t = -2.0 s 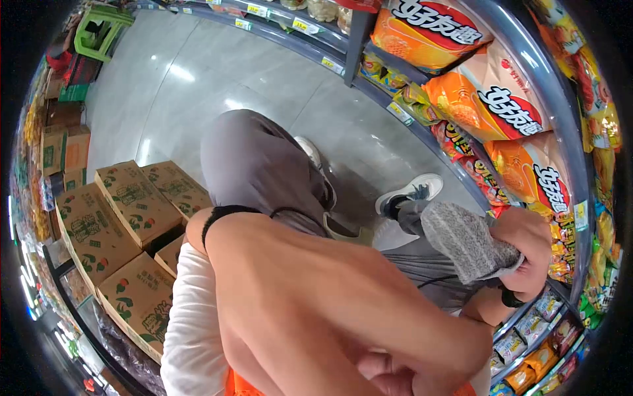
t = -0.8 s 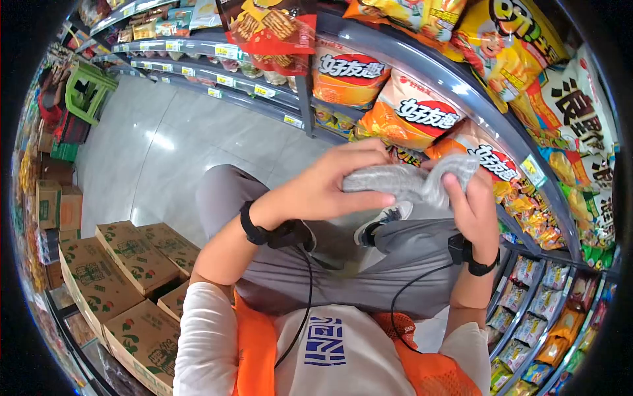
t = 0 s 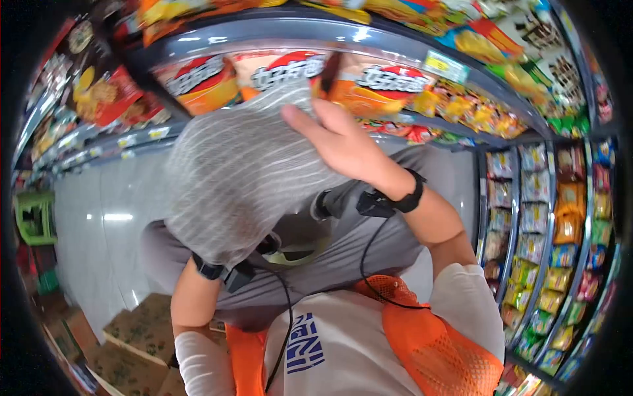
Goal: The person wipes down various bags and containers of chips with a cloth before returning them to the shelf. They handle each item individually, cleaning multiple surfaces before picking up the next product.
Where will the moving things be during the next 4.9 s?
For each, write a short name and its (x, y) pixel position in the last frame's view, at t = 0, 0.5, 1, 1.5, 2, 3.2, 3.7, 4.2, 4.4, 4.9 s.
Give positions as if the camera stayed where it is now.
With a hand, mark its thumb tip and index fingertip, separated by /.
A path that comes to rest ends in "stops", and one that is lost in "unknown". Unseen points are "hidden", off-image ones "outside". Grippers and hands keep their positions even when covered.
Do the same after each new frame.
gray striped cloth: (247, 173) hidden hidden hidden hidden hidden hidden hidden hidden (304, 171)
red chip bag: (320, 122) (320, 122) (320, 122) (320, 122) (320, 122) (321, 126) (324, 127) (329, 157) (312, 174) (343, 187)
right hand: (288, 116)/(298, 125) (362, 109)/(362, 126) (351, 166)/(354, 155) (383, 126)/(392, 128) (386, 120)/(385, 122) (342, 122)/(344, 129) (347, 133)/(349, 130) (352, 151)/(358, 152) (347, 168)/(357, 163) (381, 128)/(363, 122)

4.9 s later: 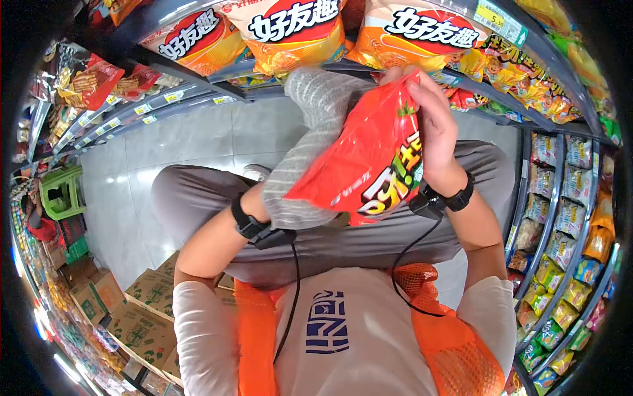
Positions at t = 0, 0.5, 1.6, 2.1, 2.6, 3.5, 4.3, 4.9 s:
gray striped cloth: (312, 139) (282, 163) (290, 138) (326, 142) (303, 149) (187, 105) (189, 116) (194, 123)
red chip bag: (371, 153) (379, 123) (344, 198) (356, 94) (350, 134) (342, 123) (346, 101) (348, 89)
left hand: (348, 178)/(375, 150) (318, 108)/(369, 107) (238, 82)/(266, 88) (332, 169)/(336, 98) (311, 110)/(347, 110) (159, 85)/(202, 66) (165, 101)/(194, 77) (174, 103)/(204, 82)
right hand: (416, 88)/(393, 78) (447, 64)/(431, 43) (341, 175)/(352, 174) (358, 141)/(353, 150) (381, 166)/(376, 166) (408, 126)/(387, 128) (360, 103)/(371, 102) (372, 88)/(373, 84)

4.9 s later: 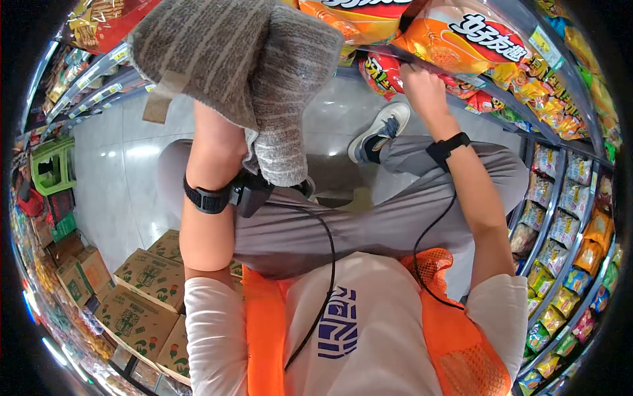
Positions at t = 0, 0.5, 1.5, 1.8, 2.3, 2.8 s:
gray striped cloth: (242, 74) (266, 74) (277, 73) (269, 69) (273, 63) (238, 65)
red chip bag: (384, 74) (380, 64) (374, 63) (381, 65) stops
left hand: (225, 44)/(262, 30) (237, 50)/(270, 42) (258, 51)/(280, 38) (251, 47)/(273, 29) (247, 39)/(289, 23) (223, 48)/(263, 38)
right hand: (409, 77)/(410, 73) (408, 75)/(404, 64) (392, 70)/(394, 54) (394, 82)/(393, 56) (381, 99)/(373, 89) (590, 209)/(577, 189)

